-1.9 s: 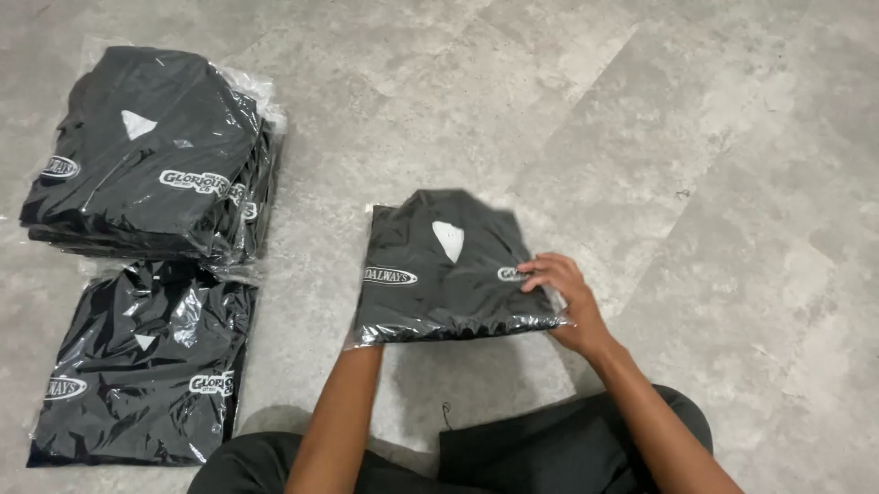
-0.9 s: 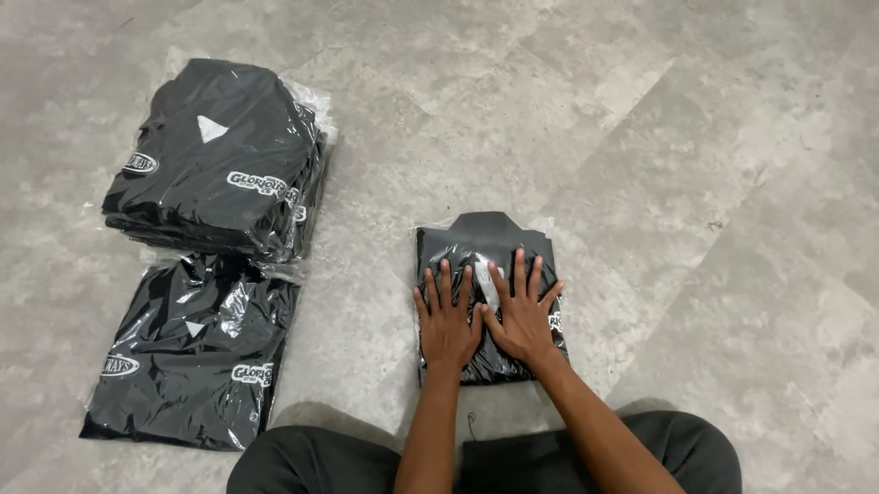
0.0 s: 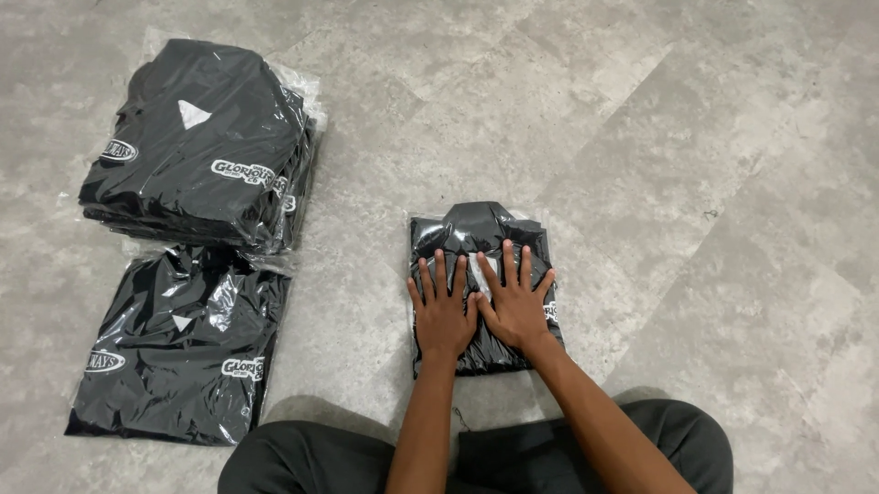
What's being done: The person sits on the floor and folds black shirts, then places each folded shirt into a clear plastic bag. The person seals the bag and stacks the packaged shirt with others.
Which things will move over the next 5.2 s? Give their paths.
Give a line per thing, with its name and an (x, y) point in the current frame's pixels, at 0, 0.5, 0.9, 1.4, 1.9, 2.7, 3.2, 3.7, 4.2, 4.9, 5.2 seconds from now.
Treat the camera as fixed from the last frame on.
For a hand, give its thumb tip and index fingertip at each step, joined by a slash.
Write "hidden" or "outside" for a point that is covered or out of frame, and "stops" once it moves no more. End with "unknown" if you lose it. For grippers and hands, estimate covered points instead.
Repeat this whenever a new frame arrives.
black shirt in clear bag: (482, 291) (478, 297) (469, 325) (309, 362) (19, 411) (39, 401) outside (11, 395) (25, 392) (68, 379) (121, 370)
left hand: (475, 292)/(464, 257) (473, 293)/(459, 252) (423, 288)/(405, 292) (325, 290)/(314, 292) (61, 348)/(62, 354) (108, 330)/(94, 317) (163, 335)/(134, 301) (170, 329)/(142, 297) (174, 329)/(146, 297) (182, 331)/(157, 299) (177, 332)/(149, 304)
right hand: (478, 293)/(478, 254) (488, 297)/(488, 249) (517, 284)/(531, 301) (429, 285)/(434, 299) (257, 308)/(273, 327) (267, 314)/(279, 351) (189, 369)/(165, 321) (195, 366)/(172, 317) (198, 364)/(175, 317) (210, 359)/(194, 318) (317, 362)/(293, 325)

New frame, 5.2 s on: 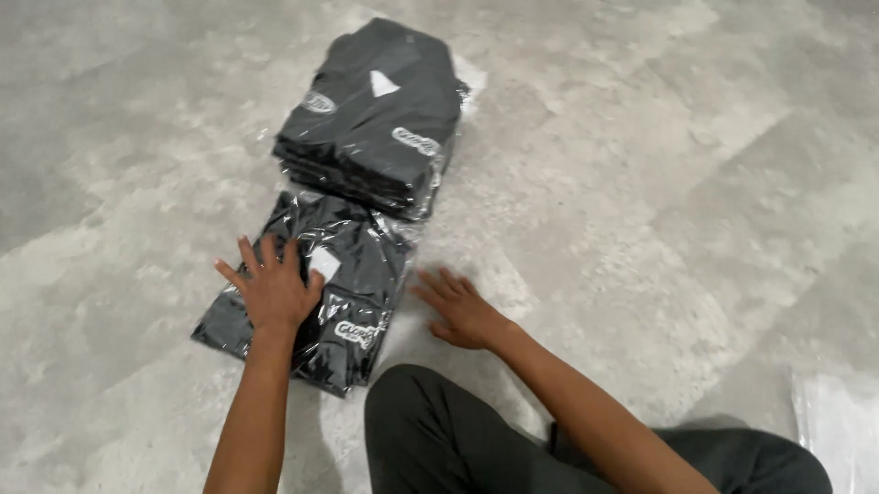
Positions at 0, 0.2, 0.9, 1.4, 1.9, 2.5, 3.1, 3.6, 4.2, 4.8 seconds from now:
black shirt in clear bag: (313, 290) (313, 290) hidden hidden hidden hidden (335, 282) stops
folded black collared shirt: hidden hidden outside outside outside outside outside (665, 379) (571, 279) (585, 287)
left hand: (311, 274)/(293, 244) (384, 269)/(372, 246) outside outside outside outside outside (616, 353)/(574, 309) (551, 291)/(550, 258) (611, 310)/(629, 291)
right hand: (431, 328)/(413, 290) (516, 343)/(505, 324) outside outside outside outside outside (714, 364)/(713, 341) (594, 295)/(608, 263) (662, 317)/(666, 289)

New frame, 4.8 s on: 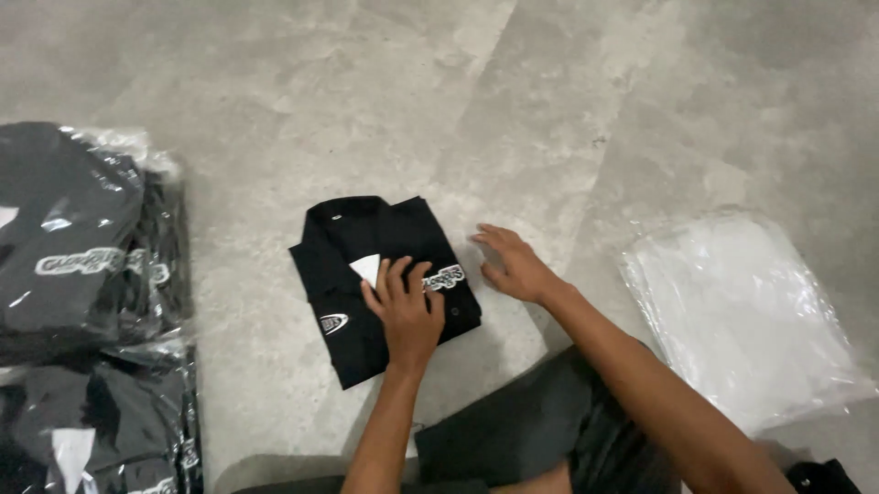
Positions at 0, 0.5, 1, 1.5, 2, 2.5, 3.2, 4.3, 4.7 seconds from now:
clear plastic bag: hidden (742, 320) (722, 311) (675, 299) (565, 266) (421, 319) (365, 343) (299, 325) (299, 326)
left hand: (425, 293)/(428, 268) (659, 307)/(663, 291) (659, 320)/(667, 289) (634, 248)/(649, 255) (522, 256)/(502, 219) (362, 315)/(351, 295) (286, 335)/(287, 328) (355, 390)/(363, 370) (350, 371)/(339, 353)
right hand: (481, 268)/(473, 238) (666, 298)/(689, 283) (715, 288)/(712, 285) (667, 245)/(667, 241) (585, 218)/(580, 204) (477, 277)/(481, 269) (421, 270)/(423, 255) (356, 248)/(308, 256) (440, 246)/(427, 247)

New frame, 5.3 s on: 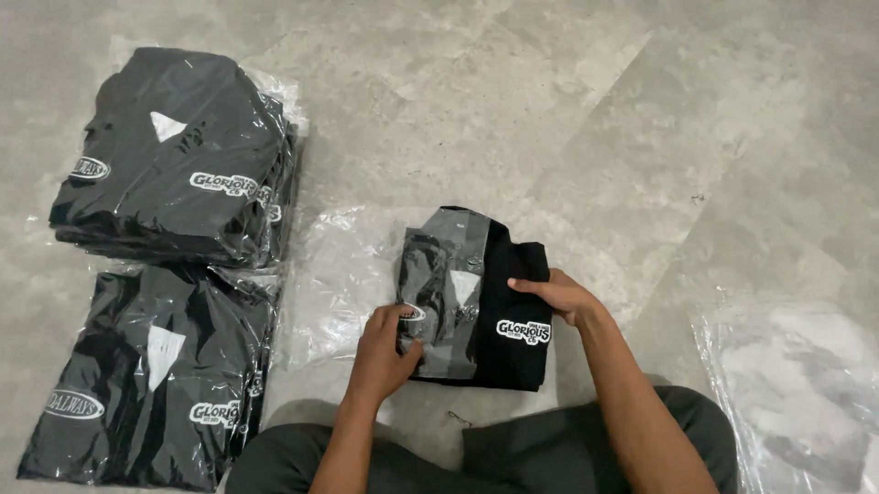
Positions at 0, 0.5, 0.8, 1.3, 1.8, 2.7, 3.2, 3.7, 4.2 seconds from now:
folded black collared shirt: (475, 299) (540, 208) (563, 247) (569, 259) (577, 291) (549, 304) (551, 305) (586, 295) (535, 327)
clear plastic bag: (385, 291) (376, 290) (373, 292) (375, 292) (375, 289) (379, 285) (386, 276) (392, 251) (399, 245)
left hand: (416, 341)/(413, 311) (404, 333)/(393, 307) (401, 336)/(392, 310) (400, 336)/(391, 308) (402, 337)/(394, 308) (519, 344)/(535, 331) (453, 337)/(439, 309) (435, 323)/(431, 315) (425, 301)/(426, 297)
right hand: (504, 282)/(513, 279) (582, 240)/(595, 236) (593, 278)/(597, 269) (616, 265)/(623, 289) (613, 301)/(616, 267) (532, 342)/(552, 271) (539, 356)/(555, 277) (578, 318)/(594, 270) (527, 353)/(541, 294)

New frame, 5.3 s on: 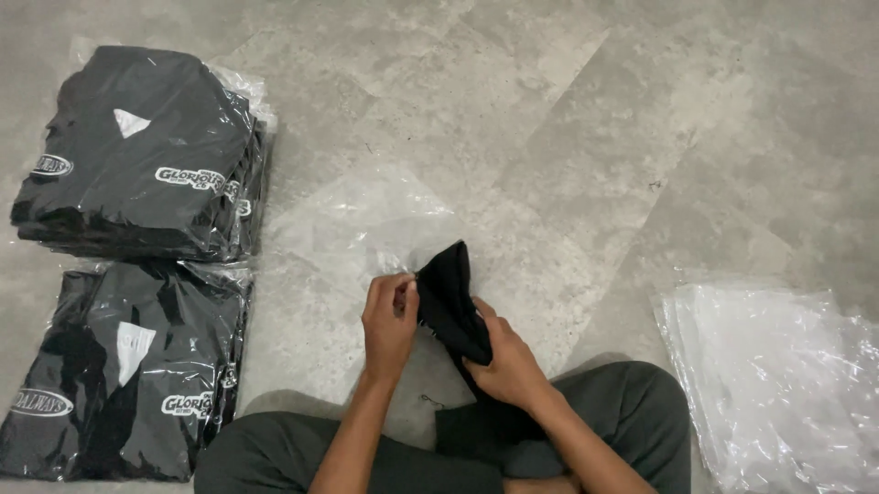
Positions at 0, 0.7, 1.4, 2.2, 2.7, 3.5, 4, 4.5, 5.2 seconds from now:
folded black collared shirt: (464, 322) (448, 312) (444, 291) (470, 283) (466, 275) (452, 259) (428, 223) (435, 229) (423, 216)
clear plastic bag: (371, 240) (368, 245) (384, 228) (425, 244) (430, 235) (430, 240) (428, 229) (433, 232) (424, 226)
left hand: (412, 287)/(413, 276) (445, 282)/(430, 256) (435, 299)/(447, 287) (462, 329)/(435, 328) (448, 333)/(434, 323) (446, 326)/(446, 323) (446, 327)/(442, 321) (441, 326)/(444, 323) (440, 329)/(437, 323)
right hand: (463, 359)/(473, 297) (450, 348)/(459, 288) (441, 316)/(463, 264) (464, 297)/(484, 261) (460, 284)/(479, 251) (450, 270)/(471, 231) (436, 233)/(457, 179) (448, 263)/(473, 227) (391, 265)/(418, 204)

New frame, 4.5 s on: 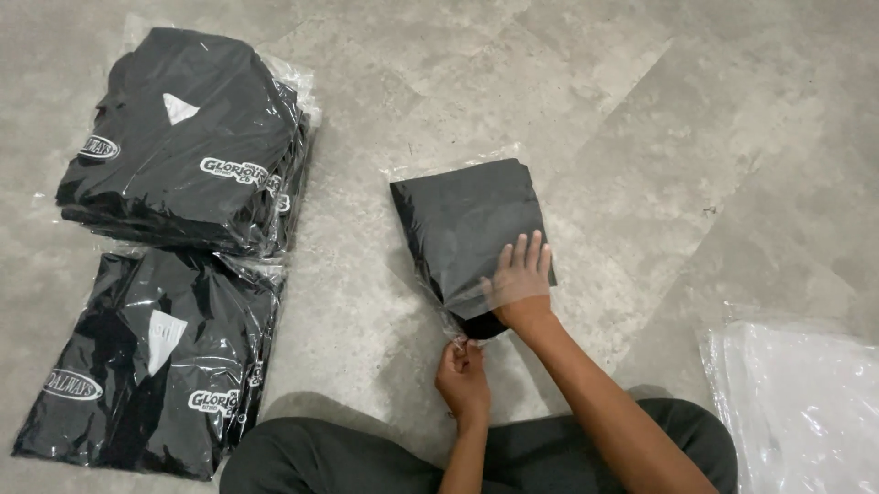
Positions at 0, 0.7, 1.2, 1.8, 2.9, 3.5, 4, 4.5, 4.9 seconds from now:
left hand: (470, 343)/(472, 339) (468, 345)/(465, 338) (448, 350)/(452, 338) (419, 329)/(403, 308) (417, 289)/(408, 287) (407, 344)/(405, 314) (395, 354)/(402, 351) (392, 357)/(397, 358) (397, 362)/(406, 347)
right hand: (482, 278)/(511, 242) (424, 276)/(457, 214) (481, 295)/(486, 263) (541, 304)/(562, 284) (580, 295)/(562, 303) (574, 328)/(576, 301) (559, 334)/(564, 339) (554, 340)/(562, 345) (556, 348)/(563, 351)

